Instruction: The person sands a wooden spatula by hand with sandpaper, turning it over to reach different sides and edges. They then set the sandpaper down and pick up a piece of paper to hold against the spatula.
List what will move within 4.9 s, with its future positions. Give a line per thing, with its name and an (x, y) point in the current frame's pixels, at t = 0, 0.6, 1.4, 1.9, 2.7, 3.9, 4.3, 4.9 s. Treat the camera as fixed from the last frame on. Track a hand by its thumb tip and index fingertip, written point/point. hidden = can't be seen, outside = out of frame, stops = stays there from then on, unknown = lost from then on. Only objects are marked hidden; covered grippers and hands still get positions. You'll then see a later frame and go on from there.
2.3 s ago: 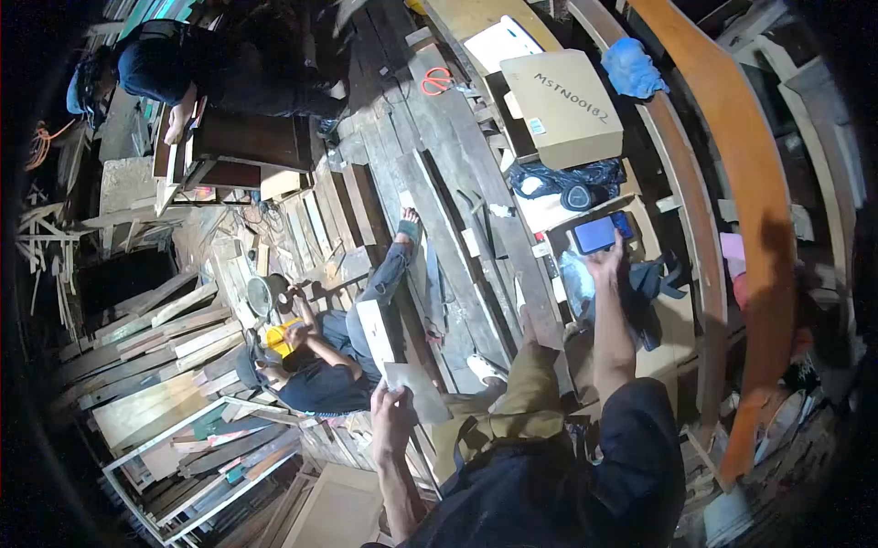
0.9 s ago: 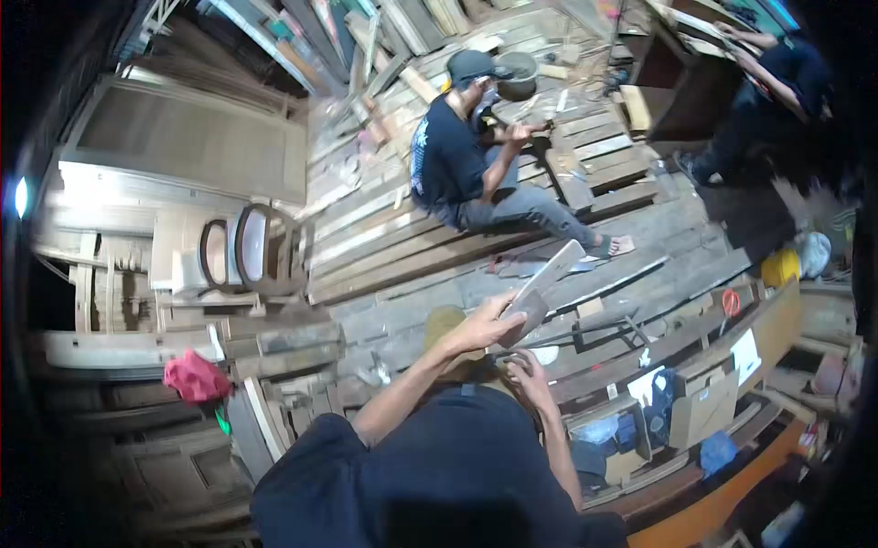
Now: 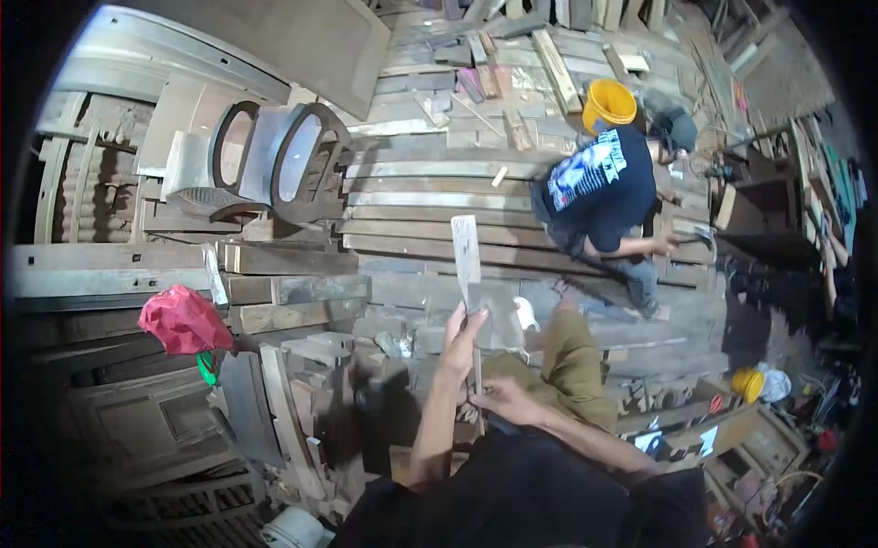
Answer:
wooden spatula: (471, 304) (288, 136) outside outside outside (438, 38) (428, 45) (433, 46)
sandpaper sheet: (494, 315) (313, 136) outside (496, 49) (389, 151) (452, 22) (438, 29) (441, 26)
left hand: (481, 310)/(476, 296) (300, 134)/(300, 130) outside/(335, 0) outside (394, 0)/(395, 5) (440, 37)/(441, 42) (430, 44)/(432, 48) (433, 49)/(436, 53)
right hand: (473, 401)/(469, 397) (354, 164)/(361, 167) outside (495, 46)/(507, 47) (393, 145)/(397, 162) (450, 36)/(445, 28) stops

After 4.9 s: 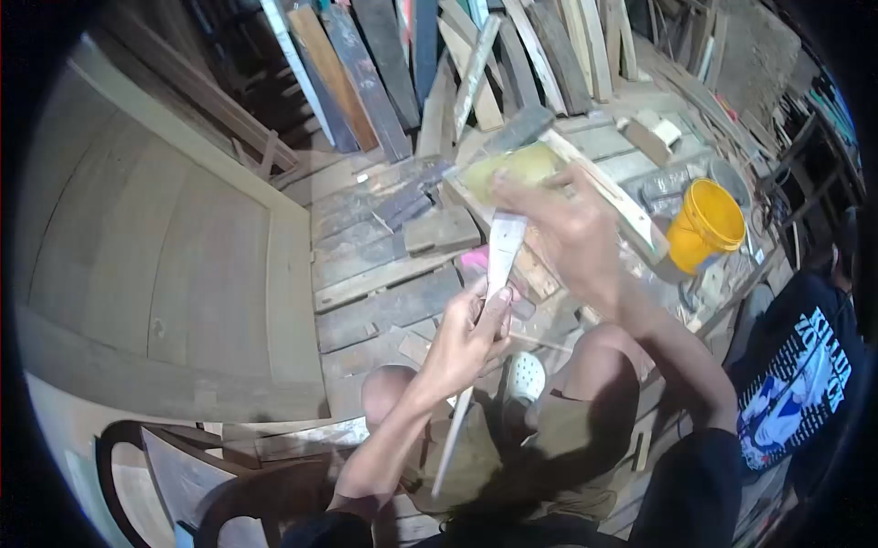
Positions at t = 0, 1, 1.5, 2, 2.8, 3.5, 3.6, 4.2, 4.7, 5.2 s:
wooden spatula: (497, 279) (477, 317) (485, 318) (486, 334) (475, 336) (490, 333) stops
sandpaper sheet: (512, 175) (490, 193) (474, 246) (483, 282) (496, 263) (522, 261) (522, 261) (535, 265) stops
left hand: (510, 294)/(518, 304) (485, 343)/(501, 354) (496, 332)/(510, 335) (497, 337)/(510, 344) (485, 353)/(497, 357) (495, 361)/(511, 363) (504, 363)/(504, 372) (503, 373)/(492, 385) (505, 371)/(484, 390) (501, 372)/(479, 399)
right hand: (532, 223)/(505, 196) (522, 250)/(498, 211) (517, 274)/(483, 257) (531, 291)/(505, 270) (524, 305)/(496, 280) (546, 303)/(521, 281) (547, 302)/(522, 284) (549, 308)/(533, 286) (539, 323)/(530, 288) (538, 327)/(531, 291)

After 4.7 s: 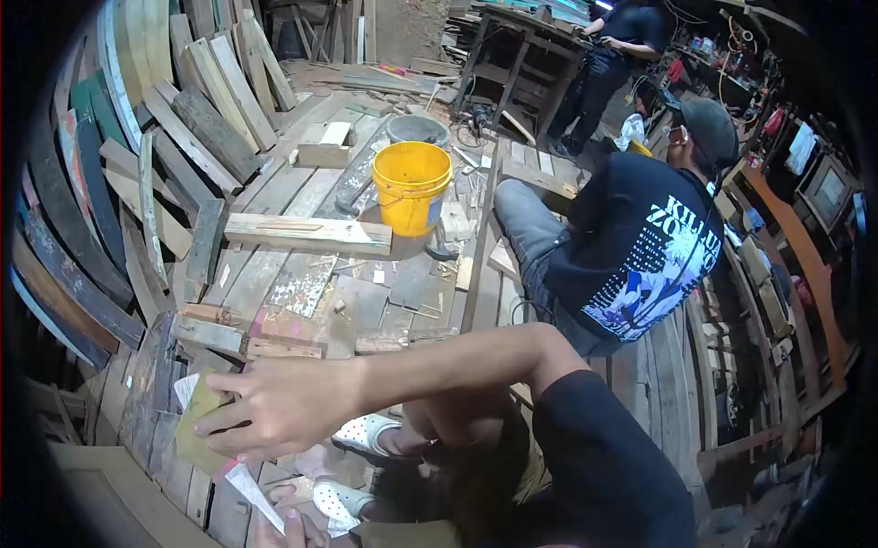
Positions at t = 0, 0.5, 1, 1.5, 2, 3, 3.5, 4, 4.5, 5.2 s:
left hand: (291, 505)/(295, 530) (291, 507)/(301, 538) (291, 510)/(299, 540) (284, 509)/(297, 542) (291, 508)/(293, 526) (295, 509)/(289, 505) (288, 511)/(293, 513) (292, 512)/(284, 506) (297, 511)/(283, 494) (295, 507)/(298, 509)
right hand: (256, 462)/(224, 440) (264, 462)/(227, 441) (253, 458)/(226, 442) (271, 460)/(222, 441) (261, 461)/(227, 438) (266, 456)/(224, 434) (267, 456)/(222, 431) (267, 455)/(224, 431) (261, 454)/(232, 434) (268, 449)/(240, 429)

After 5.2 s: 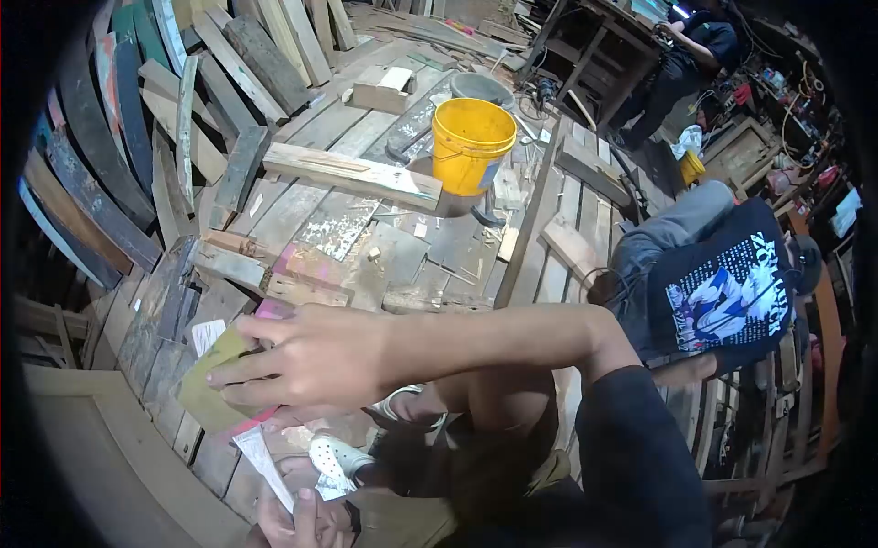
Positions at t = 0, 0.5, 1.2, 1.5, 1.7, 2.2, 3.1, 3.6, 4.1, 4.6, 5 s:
wooden spatula: (255, 449) (269, 456) (251, 450) (253, 452) (253, 451) (238, 448) (273, 472) (272, 444) (261, 426) stops
sandpaper sheet: (218, 379) (239, 399) (215, 378) (217, 382) (217, 382) (200, 370) (231, 429) (224, 383) (208, 358) (205, 358) (212, 356)
left hand: (302, 488)/(304, 488) (311, 491)/(307, 484) (298, 494)/(288, 477) (299, 493)/(277, 475) (301, 496)/(274, 482) (273, 493)/(255, 469) (281, 477)/(309, 493) (295, 473)/(318, 492) (307, 490)/(324, 496) (308, 492)/(322, 508) (308, 488)/(323, 496)
right hand: (282, 423)/(250, 393) (298, 438)/(268, 410) (282, 427)/(241, 394) (292, 432)/(242, 402) (296, 423)/(238, 405) (263, 425)/(220, 407) (292, 433)/(243, 445) (283, 399)/(242, 402) (268, 386)/(216, 380) stops

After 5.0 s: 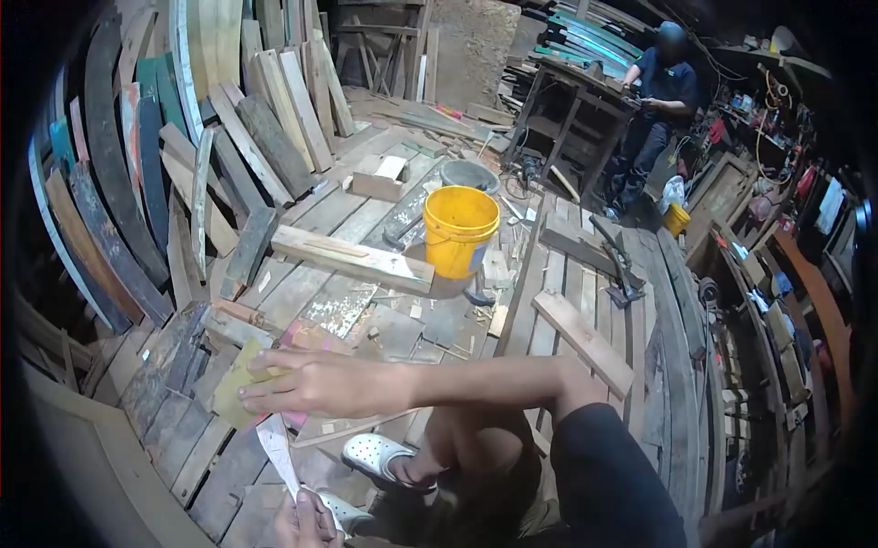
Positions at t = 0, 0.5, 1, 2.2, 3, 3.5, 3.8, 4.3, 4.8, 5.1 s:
wooden spatula: (277, 445) (279, 449) (276, 466) (285, 472) (278, 459) (272, 469) (273, 468) (281, 476) stops
sandpaper sheet: (248, 386) (246, 384) (243, 402) (257, 442) (249, 423) (245, 437) (237, 427) (246, 429) (250, 434) (254, 433)
left hand: (311, 497)/(322, 506) (310, 494)/(323, 510) (319, 501)/(326, 505) (301, 494)/(317, 509) (290, 480)/(307, 494) (294, 495)/(310, 506) (290, 494)/(304, 500) (295, 499)/(315, 514) (300, 505)/(313, 508) (301, 504)/(309, 500)
right hand: (291, 410)/(254, 405) (285, 410)/(248, 400) (291, 425)/(254, 417) (292, 450)/(255, 433) (296, 443)/(260, 442) (294, 456)/(258, 460) (295, 454)/(260, 456) (296, 458)/(260, 454) (302, 468)/(261, 461) (301, 468)/(263, 460)

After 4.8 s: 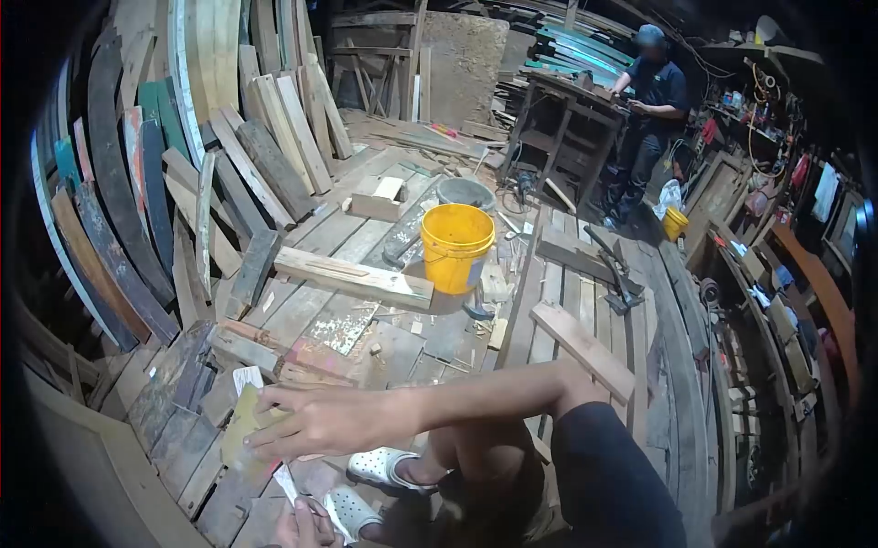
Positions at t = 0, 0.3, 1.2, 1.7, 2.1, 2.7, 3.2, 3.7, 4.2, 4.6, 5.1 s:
sandpaper sheet: (254, 432) (257, 431) (261, 431) (265, 431) (267, 432) stops
right hand: (301, 463)/(263, 456) (300, 463)/(265, 455) (306, 461)/(276, 456) (309, 460)/(278, 455) (307, 460)/(278, 457) (311, 458)/(280, 455) stops

